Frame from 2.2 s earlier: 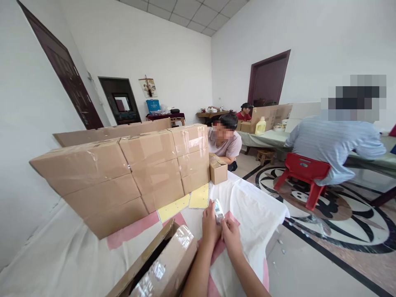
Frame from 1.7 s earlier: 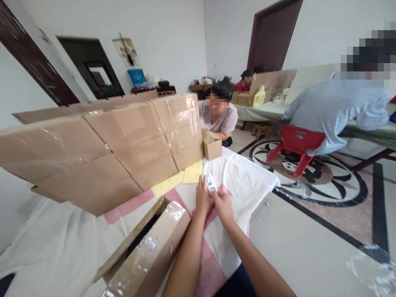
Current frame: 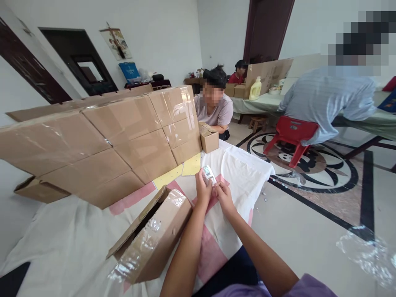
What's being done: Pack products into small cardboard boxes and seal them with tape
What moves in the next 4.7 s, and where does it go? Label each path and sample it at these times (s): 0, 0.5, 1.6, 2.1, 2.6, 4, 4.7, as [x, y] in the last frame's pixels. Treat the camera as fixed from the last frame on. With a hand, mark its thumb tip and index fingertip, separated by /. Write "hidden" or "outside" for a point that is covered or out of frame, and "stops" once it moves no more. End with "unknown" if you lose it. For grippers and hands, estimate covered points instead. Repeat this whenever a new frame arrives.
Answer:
small taped cardboard box: [153, 235] [153, 235] [159, 209] [155, 193] [155, 207] [156, 208] [161, 208]
left hand: [210, 179]/[204, 169] [215, 179]/[215, 185] unknown
right hand: [215, 184]/[215, 189] [218, 184]/[217, 190] [167, 216]/[155, 197] [168, 201]/[166, 194] [172, 198]/[169, 194] stops

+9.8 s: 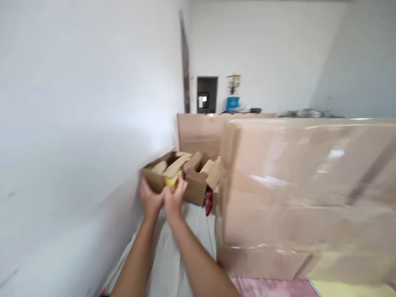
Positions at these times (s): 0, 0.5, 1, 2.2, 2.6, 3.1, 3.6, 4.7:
small cardboard box with torn flaps: [162, 171] [261, 289] hidden hidden hidden hidden hidden hidden
yellow snack box: [173, 181] outside hidden hidden hidden hidden hidden hidden

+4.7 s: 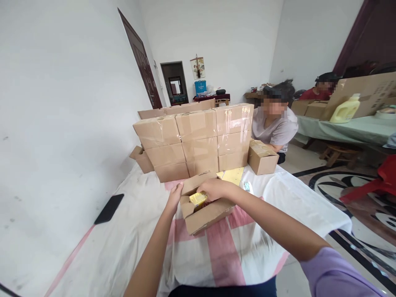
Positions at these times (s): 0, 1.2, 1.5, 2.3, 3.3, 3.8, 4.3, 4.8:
small cardboard box with torn flaps: [206, 206] [211, 205] [211, 205] [210, 209] [213, 212] [207, 210] stops
yellow snack box: [198, 199] [209, 197] [210, 199] [208, 200] [209, 205] hidden hidden hidden
left hand: [184, 182]/[187, 185] [199, 202]/[199, 206] [203, 209]/[207, 196] [203, 211]/[205, 204] [181, 224]/[185, 206] [179, 205]/[176, 196] [179, 207]/[176, 197] [180, 208]/[185, 207]
right hand: [207, 203]/[200, 199] [227, 184]/[223, 181] [224, 191]/[222, 183] [213, 185]/[214, 180] unknown

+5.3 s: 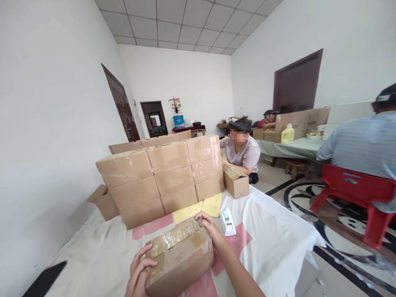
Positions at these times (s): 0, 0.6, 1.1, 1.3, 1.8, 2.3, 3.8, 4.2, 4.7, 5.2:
small cardboard box with torn flaps: [179, 257] [180, 251] [179, 252] [177, 243] [176, 236] stops
left hand: [149, 262]/[152, 267] [180, 265]/[181, 247] [189, 264]/[186, 243] [183, 249]/[182, 232] [180, 244]/[181, 228] [202, 244]/[208, 242] [234, 229]/[222, 209] [232, 230]/[223, 209] [228, 232]/[223, 210] [228, 231]/[222, 210]
right hand: [201, 225]/[198, 222] [201, 223]/[196, 220] [204, 220]/[199, 213] [231, 208]/[229, 207] [237, 213]/[235, 211] [231, 215]/[229, 212] [226, 221]/[230, 213] [229, 225]/[233, 219] [228, 227]/[235, 226] [229, 226]/[236, 230]

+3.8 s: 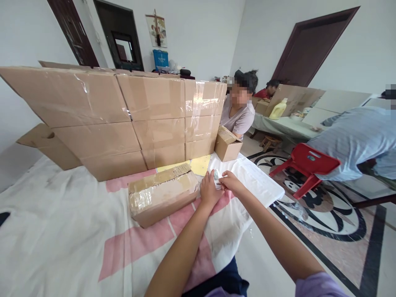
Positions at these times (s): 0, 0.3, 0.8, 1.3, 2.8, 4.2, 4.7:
right hand: [217, 181]/[222, 175] [220, 185]/[224, 180] [219, 187]/[225, 186] [221, 186]/[226, 190] unknown

